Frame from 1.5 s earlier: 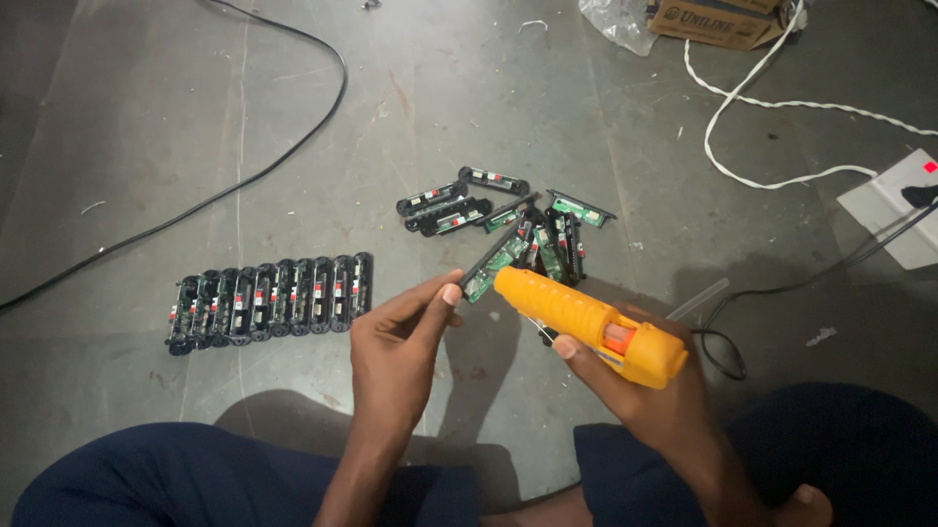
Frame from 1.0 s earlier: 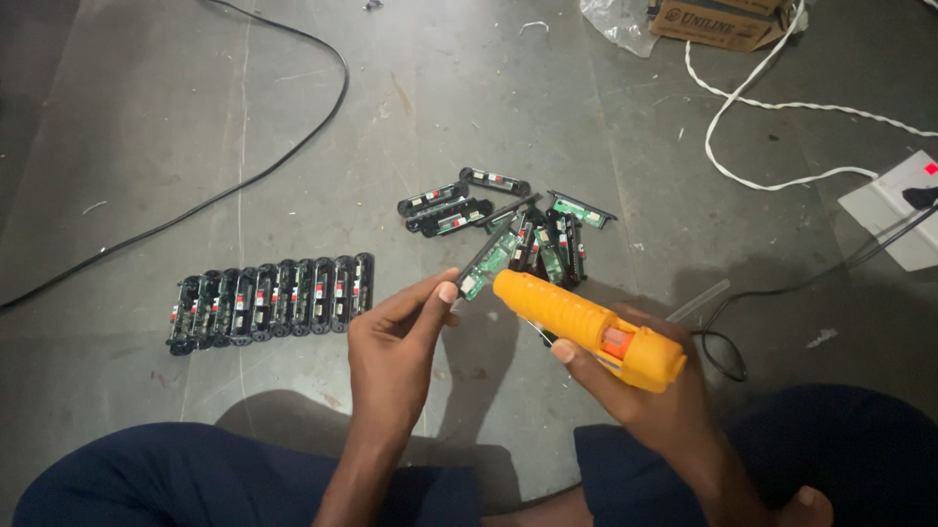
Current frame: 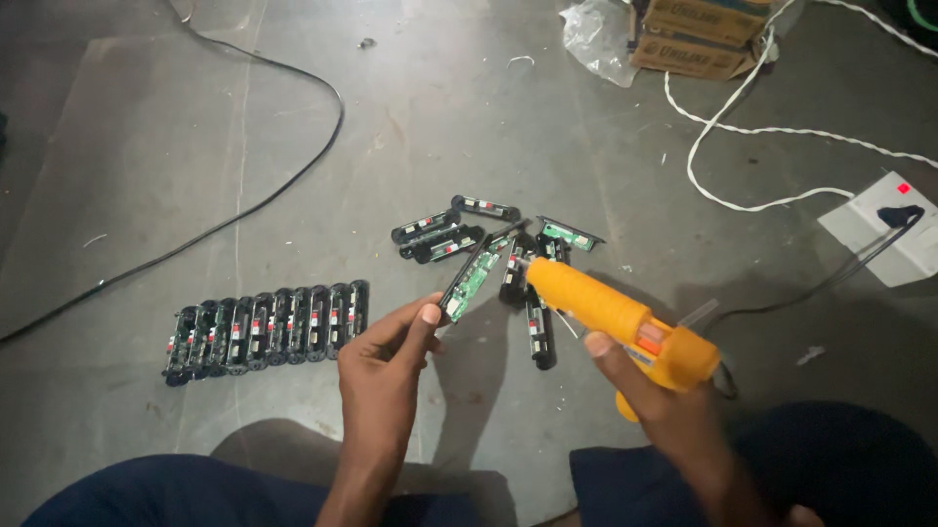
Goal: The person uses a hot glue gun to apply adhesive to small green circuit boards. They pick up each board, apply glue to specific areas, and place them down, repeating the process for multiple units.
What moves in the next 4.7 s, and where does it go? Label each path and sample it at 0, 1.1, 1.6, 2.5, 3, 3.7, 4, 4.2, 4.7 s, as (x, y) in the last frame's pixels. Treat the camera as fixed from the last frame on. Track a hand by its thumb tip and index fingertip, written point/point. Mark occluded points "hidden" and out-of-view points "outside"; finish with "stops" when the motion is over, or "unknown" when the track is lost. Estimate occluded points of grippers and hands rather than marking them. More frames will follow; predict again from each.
yellow hot glue gun: (627, 325) (607, 331) (602, 332) (638, 312) (655, 303) (657, 307) (622, 313) (591, 322) (584, 329)
green circuit board with black faceplate: (467, 284) (449, 307) (376, 329) (380, 323) stops
green circuit board with black faceplate: (539, 332) (539, 332) (539, 332) (539, 332) (539, 332) (489, 377) (445, 348) (450, 334) (449, 310)
left hand: (434, 312)/(439, 297) (429, 325)/(448, 325) (368, 347)/(381, 344) (363, 360)/(392, 355) (551, 339)/(509, 329) (489, 378)/(474, 350) (445, 345)/(417, 314) (430, 320)/(408, 314) (419, 303)/(429, 297)
right hand: (598, 352)/(606, 335) (573, 349)/(591, 335) (573, 351)/(596, 339) (602, 326)/(618, 317) (619, 318)/(625, 301) (654, 297)/(631, 313) (584, 338)/(589, 314) (559, 345)/(572, 342) (562, 351)/(555, 339)

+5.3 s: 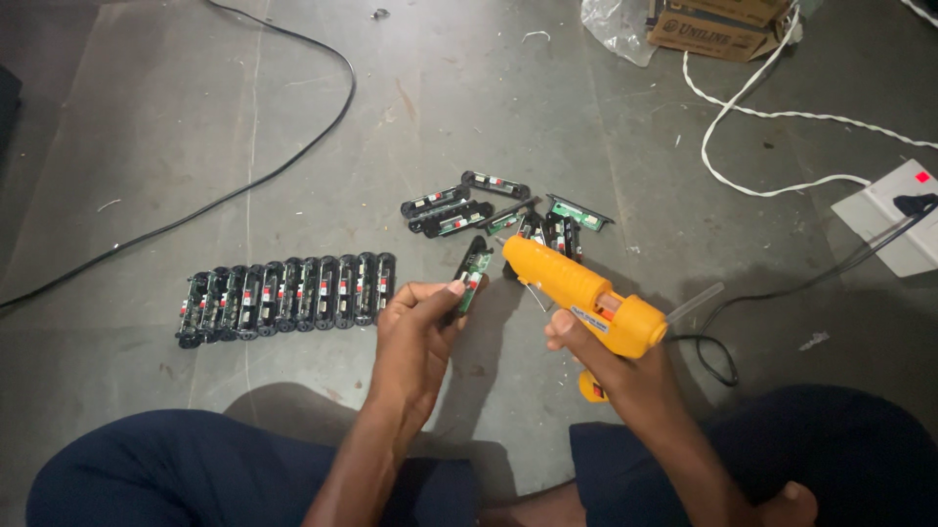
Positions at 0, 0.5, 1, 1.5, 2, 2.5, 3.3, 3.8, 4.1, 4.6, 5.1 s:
yellow hot glue gun: (588, 300) (590, 298) (594, 298) (575, 317) stops
green circuit board with black faceplate: (471, 275) (462, 274) (461, 269) (444, 259) (448, 260) (458, 263) (462, 262) (460, 261) stops
left hand: (455, 285)/(449, 287) (449, 285)/(450, 283) (451, 288)/(455, 259) (450, 281)/(442, 251) (468, 286)/(449, 264) (476, 290)/(459, 262) (481, 291)/(463, 265) (478, 287)/(458, 259) stops
right hand: (562, 322)/(558, 305) (563, 320)/(559, 303) (568, 318)/(562, 297) (552, 350)/(564, 340) (545, 366)/(543, 341) (548, 346)/(552, 338) (546, 350)/(553, 341) (543, 348)/(552, 336) (545, 344)/(554, 331) (545, 343)/(560, 336) (549, 344)/(570, 341)

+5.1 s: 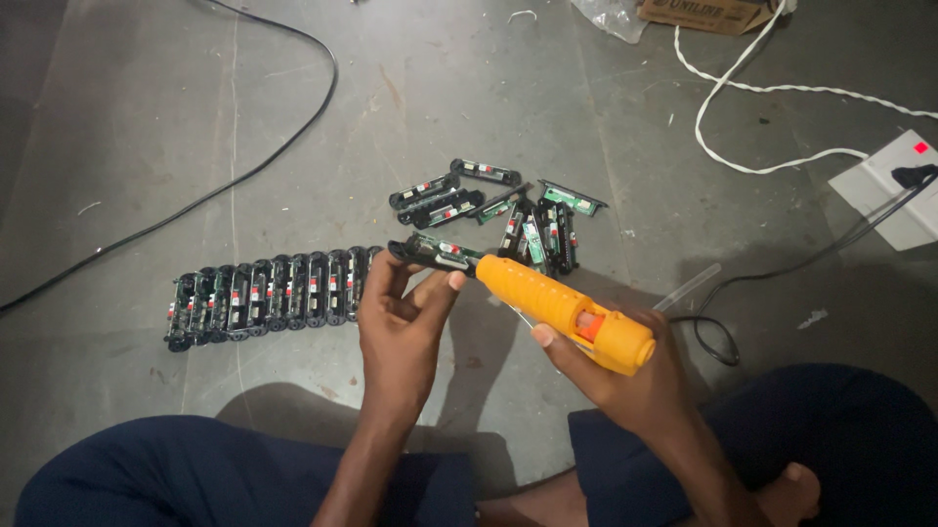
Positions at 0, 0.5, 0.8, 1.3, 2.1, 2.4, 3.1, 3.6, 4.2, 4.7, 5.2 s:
yellow hot glue gun: (566, 312) (564, 315) (563, 316) (563, 315) (561, 318) (647, 277) (601, 295) (589, 305) stops
green circuit board with black faceplate: (435, 253) (442, 255) (444, 256) (446, 256) (415, 254) (417, 251) (446, 265) (462, 267) (471, 272) stops
left hand: (460, 279)/(438, 253) (464, 281)/(442, 252) (467, 283)/(448, 251) (467, 282)/(451, 252) (439, 275)/(415, 256) (438, 270)/(409, 245) (456, 289)/(407, 215) (463, 296)/(442, 235) (466, 299)/(464, 228) (463, 302)/(466, 231) (467, 301)/(470, 234)
right hand: (542, 338)/(563, 334) (539, 341)/(561, 334) (538, 343)/(561, 339) (540, 341)/(552, 329) (541, 343)/(577, 342) (622, 280)/(615, 273) (585, 312)/(568, 307) (570, 331)/(570, 318) (564, 331)/(573, 317) (563, 328)/(574, 304) (563, 331)/(569, 310)

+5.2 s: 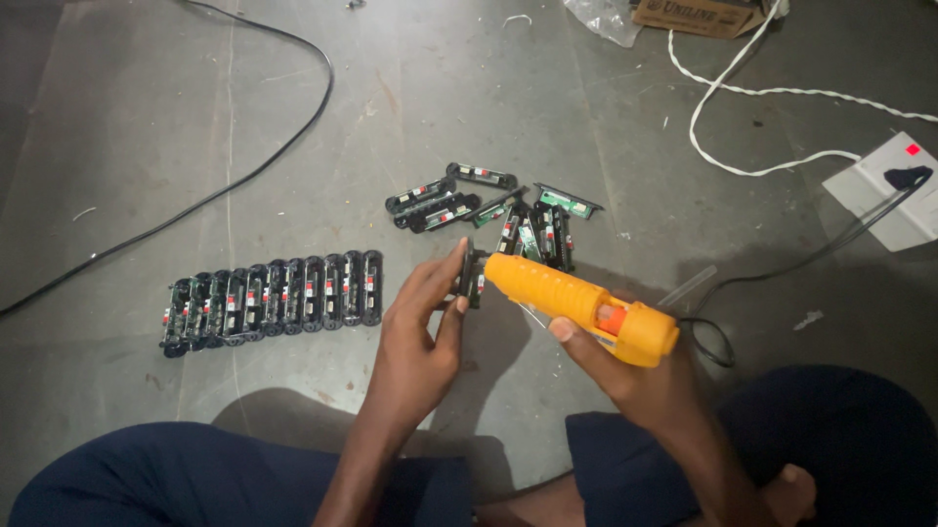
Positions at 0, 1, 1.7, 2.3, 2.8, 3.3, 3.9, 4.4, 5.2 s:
yellow hot glue gun: (585, 307) (590, 306) (581, 311) (606, 278) (512, 282) (477, 295) (486, 295) stops
green circuit board with black faceplate: (471, 277) (472, 273) (464, 271) (480, 336) hidden hidden hidden hidden hidden
translucent glue stick: (686, 287) (686, 287) (686, 287) (686, 287) (686, 287) (641, 314) (675, 244) (631, 323) (634, 329)
left hand: (464, 303)/(467, 236) (470, 300)/(466, 245) (465, 299)/(454, 247) (469, 347)/(454, 326) (517, 358)/(506, 320) (495, 322)/(483, 301) (502, 322)/(486, 317) (518, 328)/(479, 325) (520, 333)/(479, 319)
right hand: (561, 331)/(565, 311) (563, 329)/(572, 306) (556, 341)/(572, 324) (576, 294)/(574, 281) (500, 324)/(499, 304) (625, 289)/(653, 301) (666, 252)/(663, 248) (588, 309)/(606, 288) (590, 318)/(602, 294)

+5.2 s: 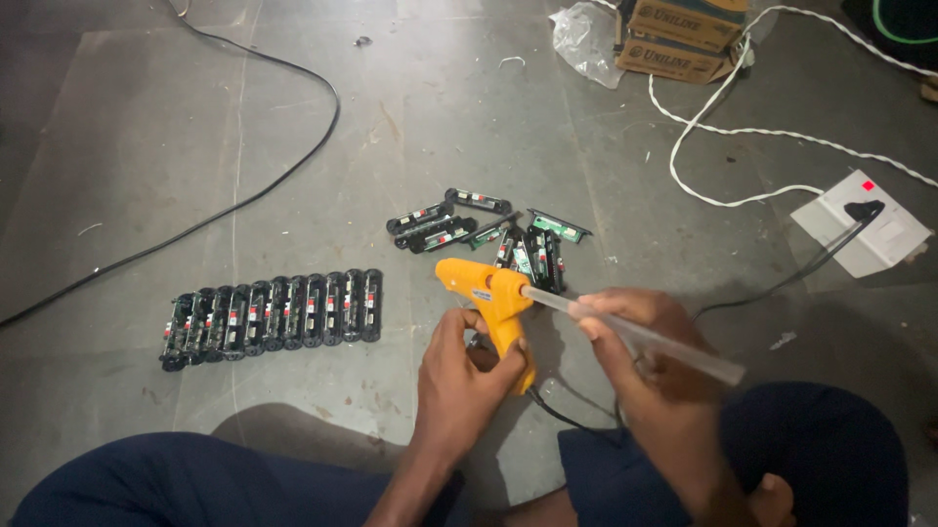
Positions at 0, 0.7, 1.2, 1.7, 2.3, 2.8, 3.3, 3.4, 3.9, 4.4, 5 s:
yellow hot glue gun: (494, 307) (502, 299) (494, 294) (553, 301) (585, 297) (583, 299) (584, 319) (581, 319) (568, 327) stops
green circuit board with black faceplate: hidden hidden hidden hidden (472, 356) (479, 356) (456, 298) (454, 296) (462, 300) stops
translucent glue stick: (633, 334) (633, 344) (614, 353) (698, 415) (769, 374) (765, 383) (782, 395) (785, 397) (772, 407) stops
left hand: (521, 346)/(482, 332) (525, 354)/(490, 328) (519, 348)/(484, 321) (558, 380)/(535, 324) (475, 371)/(449, 362) (473, 367)/(452, 365) (444, 306)/(452, 285) (444, 302)/(452, 280) (459, 308)/(456, 281) stops
right hand: (590, 328)/(601, 306) (575, 334)/(587, 316) (554, 349)/(576, 324) (538, 339)/(532, 314) (576, 321)/(554, 310) (570, 326)/(550, 316) (561, 346)/(551, 322) (558, 344)/(548, 324) (549, 369)/(543, 347) (540, 370)/(557, 333) (544, 355)/(556, 337)

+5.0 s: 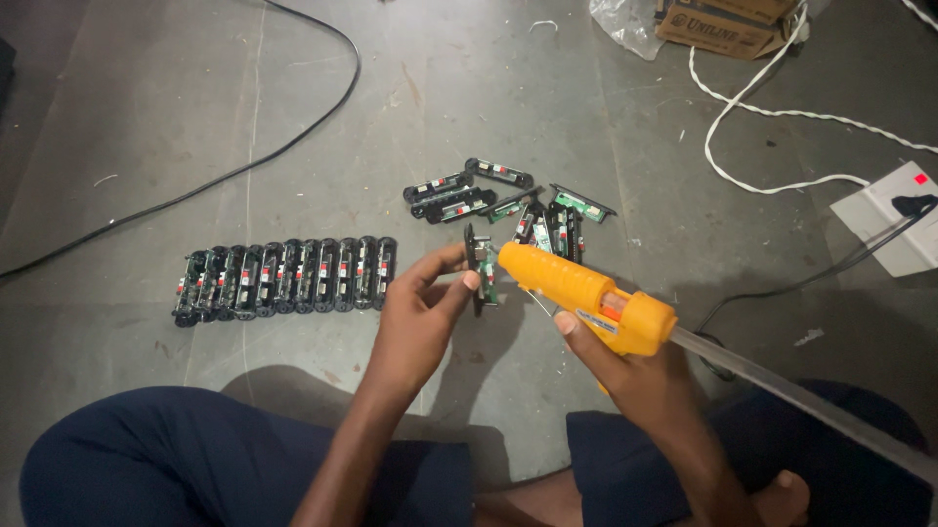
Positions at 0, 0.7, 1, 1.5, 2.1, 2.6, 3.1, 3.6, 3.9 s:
yellow hot glue gun: (592, 302) (587, 303) (581, 308) (579, 310) (578, 312) (591, 305) (622, 287) (611, 300) (609, 302)
green circuit board with black faceplate: (479, 269) (481, 269) (479, 268) (480, 264) (480, 266) (485, 269) (477, 265) (464, 259) (452, 255)
translucent glue stick: (806, 401) (803, 407) (800, 415) (798, 417) (797, 412) (804, 410) (820, 417) (820, 398) (819, 399)
left hand: (477, 276)/(475, 247) (477, 276)/(477, 248) (476, 274)/(475, 245) (481, 276)/(479, 249) (482, 278)/(480, 251) (477, 276)/(476, 248) (469, 273)/(472, 249) (453, 264)/(461, 242) (439, 260)/(448, 244)
right hand: (562, 330)/(575, 313) (564, 349)/(566, 319) (560, 347)/(577, 320) (553, 345)/(569, 326) (556, 350)/(574, 327) (562, 345)/(578, 313) (592, 340)/(582, 306) (583, 345)/(576, 320) (585, 352)/(578, 324)

